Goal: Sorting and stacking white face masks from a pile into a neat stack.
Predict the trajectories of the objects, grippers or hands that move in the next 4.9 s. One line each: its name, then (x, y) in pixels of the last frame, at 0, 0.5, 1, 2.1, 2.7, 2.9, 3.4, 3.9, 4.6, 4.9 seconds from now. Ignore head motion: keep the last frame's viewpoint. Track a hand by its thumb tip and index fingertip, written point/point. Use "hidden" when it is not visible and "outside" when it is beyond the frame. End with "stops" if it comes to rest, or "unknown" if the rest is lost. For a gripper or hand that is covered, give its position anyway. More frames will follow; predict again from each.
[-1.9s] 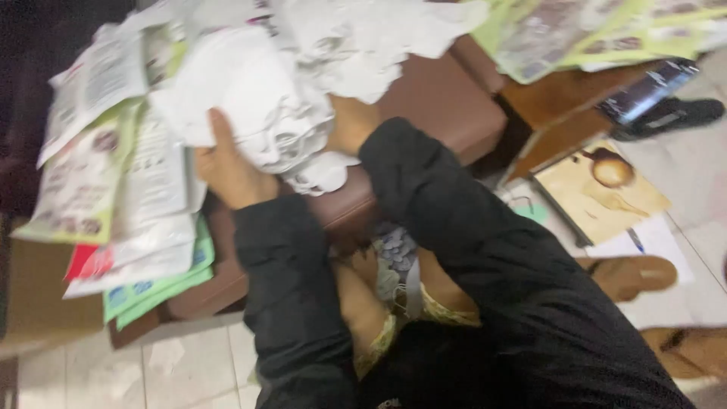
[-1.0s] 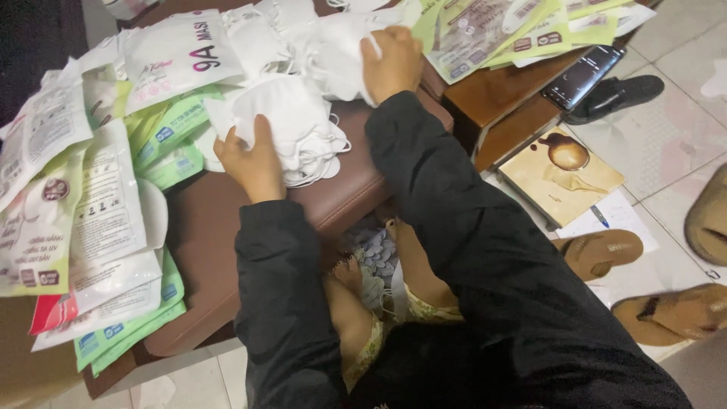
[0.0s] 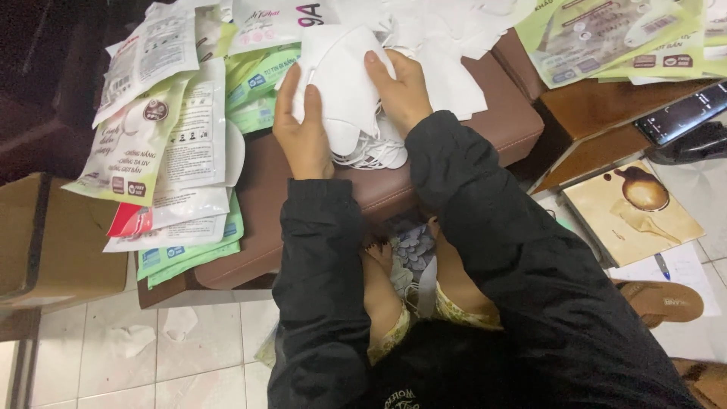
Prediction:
stack of white face masks: (341, 114) (334, 115) (336, 107) (339, 111) (358, 130) (353, 124) (366, 132) (356, 112) (277, 95) (283, 93)
white face mask: hidden (367, 44) (327, 71) (330, 70) hidden hidden hidden hidden hidden hidden
white face mask: hidden hidden hidden (408, 69) (378, 93) (387, 80) (372, 116) hidden hidden hidden
left hand: (315, 95)/(298, 69) (291, 89)/(293, 79) (307, 102)/(294, 78) (305, 96)/(305, 85) (315, 97)/(324, 96) (327, 112)/(304, 75) (322, 96)/(339, 95) (330, 109)/(306, 68) (243, 104)/(255, 89) (247, 105)/(255, 88)
right hand: (371, 58)/(364, 59) (421, 25)/(399, 47) (432, 21)/(432, 4) (441, 31)/(443, 2) (395, 67)/(395, 57) (411, 57)/(415, 31) (382, 91)/(383, 82) (436, 33)/(438, 21) (400, 72)/(415, 40) (357, 143)/(372, 52)

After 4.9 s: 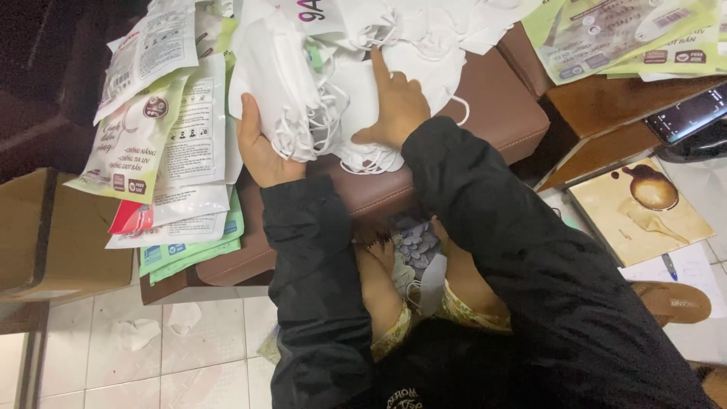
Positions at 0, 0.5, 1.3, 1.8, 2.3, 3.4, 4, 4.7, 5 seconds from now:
stack of white face masks: (284, 89) (284, 92) (286, 95) (284, 89) (295, 94) (372, 100) (359, 113) (314, 98) (308, 95)
bunch of white face masks: (366, 114) (411, 56) (451, 28) stops
white face mask: hidden hidden hidden hidden hidden (458, 20) (354, 61) (305, 78) (298, 84)
white face mask: hidden hidden hidden hidden hidden hidden hidden (376, 88) (384, 34)
left hand: (247, 100)/(256, 83) (246, 100)/(252, 84) (242, 104)/(240, 88) (242, 99)/(242, 88) (252, 97)/(246, 92) (340, 87)/(333, 81) (297, 89)/(314, 76) (301, 109)/(305, 95) (293, 110)/(292, 91)
right hand: (359, 140)/(375, 47) (424, 54)/(449, 3) (322, 143)/(336, 126) (393, 92)/(388, 77) (386, 124)/(382, 123) (486, 32)/(517, 7) (399, 70)/(403, 59) (392, 97)/(398, 89) (420, 38)/(426, 33)

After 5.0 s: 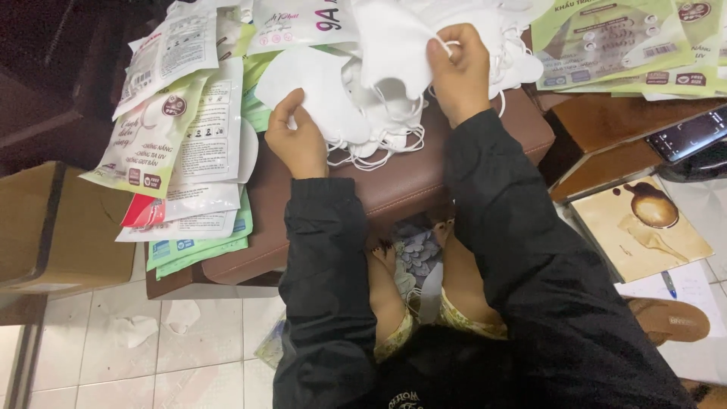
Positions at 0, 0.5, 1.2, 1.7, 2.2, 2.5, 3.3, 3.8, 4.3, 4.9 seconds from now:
stack of white face masks: (318, 100) (325, 103) (315, 100) (316, 101) (323, 97) (331, 101) (328, 104) (300, 98) (328, 112) (313, 107)
white face mask: (395, 43) (327, 86) hidden hidden hidden hidden hidden hidden hidden hidden
white face mask: hidden (392, 101) (381, 63) (321, 86) hidden hidden hidden hidden hidden hidden
white face mask: hidden hidden hidden (386, 101) (383, 56) (380, 53) (337, 81) (300, 81) hidden hidden
white face mask: hidden hidden hidden hidden hidden hidden hidden (379, 101) (363, 95) (320, 93)
left hand: (303, 114)/(303, 96) (309, 109)/(279, 84) (300, 95)/(302, 93) (293, 109)/(266, 85) (300, 104)/(295, 90) (303, 87)/(310, 91) (312, 101)/(299, 92) (287, 110)/(285, 96) (314, 93)/(314, 91) (290, 111)/(253, 88)
right hand: (431, 49)/(436, 44) (401, 88)/(408, 64) (420, 47)/(422, 39) (397, 105)/(410, 74) (404, 59)/(404, 51) (397, 58)/(390, 49) (379, 79)/(383, 75) (409, 82)/(410, 79) (391, 66)/(392, 59) (402, 93)/(406, 78)

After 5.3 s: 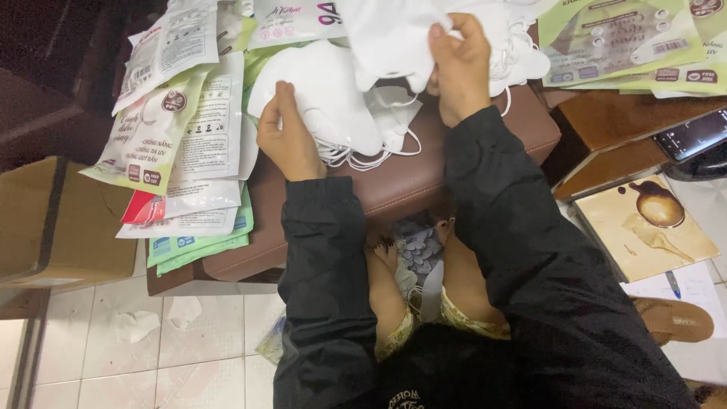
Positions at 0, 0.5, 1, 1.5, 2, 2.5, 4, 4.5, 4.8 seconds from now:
stack of white face masks: (316, 102) (312, 100) (302, 99) (338, 109) (307, 97) (311, 100) (301, 95) (317, 95) (368, 107)
white face mask: (395, 40) (315, 80) (302, 82) hidden hidden hidden hidden hidden hidden
white face mask: hidden (386, 112) (398, 41) (347, 89) (304, 78) hidden hidden hidden hidden
white face mask: hidden hidden hidden hidden (387, 108) (417, 35) (297, 72) hidden hidden
white face mask: hidden hidden hidden hidden hidden (383, 118) (383, 118) (388, 75) (427, 32)
left hand: (286, 90)/(293, 88) (285, 96)/(290, 108) (279, 98)/(282, 109) (314, 97)/(313, 94) (278, 99)/(273, 91) (296, 110)/(295, 94) (270, 99)/(277, 99) (278, 100)/(284, 94) (343, 90)/(343, 87)
right hand: (434, 31)/(441, 20) (391, 102)/(402, 65) (438, 34)/(440, 23) (392, 62)/(389, 56) (402, 103)/(407, 94) (460, 26)/(467, 12) (390, 89)/(394, 63) (412, 79)/(419, 73) (464, 39)/(474, 19)

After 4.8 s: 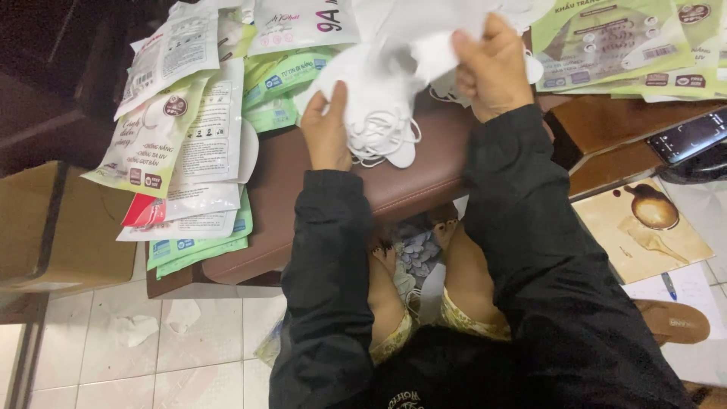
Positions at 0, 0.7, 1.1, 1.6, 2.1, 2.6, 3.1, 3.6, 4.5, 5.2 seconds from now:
stack of white face masks: (363, 108) (361, 106) (372, 110) (366, 104) (349, 112) (369, 96) (373, 103) (374, 103) (369, 106) (377, 108)
white face mask: (418, 34) (367, 90) hidden hidden hidden hidden hidden hidden hidden hidden
white face mask: hidden hidden hidden hidden (433, 33) (450, 34) (435, 47) (375, 90) hidden hidden
white face mask: hidden hidden hidden hidden hidden hidden hidden (453, 38) (371, 91) hidden
white face mask: hidden hidden hidden hidden hidden hidden hidden hidden (448, 32) (387, 68)
left hand: (339, 91)/(339, 89) (345, 107)/(293, 67) (344, 98)/(345, 74) (324, 97)/(323, 74) (321, 119)/(317, 103) (346, 84)/(349, 77) (346, 89)/(351, 77) (352, 102)/(344, 77) (351, 105)/(322, 66) (353, 87)/(349, 85)
right hand: (454, 41)/(464, 22) (390, 109)/(391, 68) (404, 134)/(403, 95) (503, 36)/outside (442, 41)/(468, 12) (470, 37)/(485, 11) (461, 30)/(475, 1) (474, 38)/(497, 2) (472, 22)/(482, 2) (423, 51)/(431, 40)

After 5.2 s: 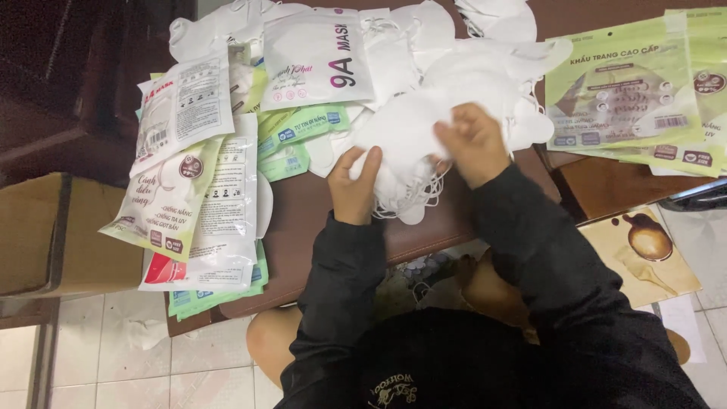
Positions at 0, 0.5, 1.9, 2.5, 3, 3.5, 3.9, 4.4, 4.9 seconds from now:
stack of white face masks: (395, 176) (395, 165) (394, 161) (399, 161) (399, 161) (395, 166) (395, 165) (400, 168) (397, 159)
white face mask: (407, 139) (395, 150) hidden hidden hidden hidden hidden hidden hidden
white face mask: hidden (464, 96) (473, 97) (401, 145) hidden hidden hidden hidden hidden
white face mask: hidden hidden hidden (468, 90) (477, 93) (397, 159) (398, 161) hidden hidden
white face mask: hidden hidden hidden hidden hidden (457, 91) (463, 92) (403, 136) (393, 145)
left hand: (372, 158)/(367, 150) (359, 166)/(357, 151) (358, 157)/(359, 146) (364, 160)/(360, 144) (361, 158)/(362, 148) (360, 156)/(359, 149) (360, 156)/(360, 150) (366, 147)/(365, 145) (366, 148)/(364, 142)
right hand: (444, 127)/(451, 114) (487, 99)/(496, 88) (521, 51)/(527, 41) (483, 76)/(494, 59) (505, 61)/(507, 47) (464, 73)/(470, 60) (498, 73)/(505, 60) (431, 104)/(437, 96) (481, 86)/(506, 60)

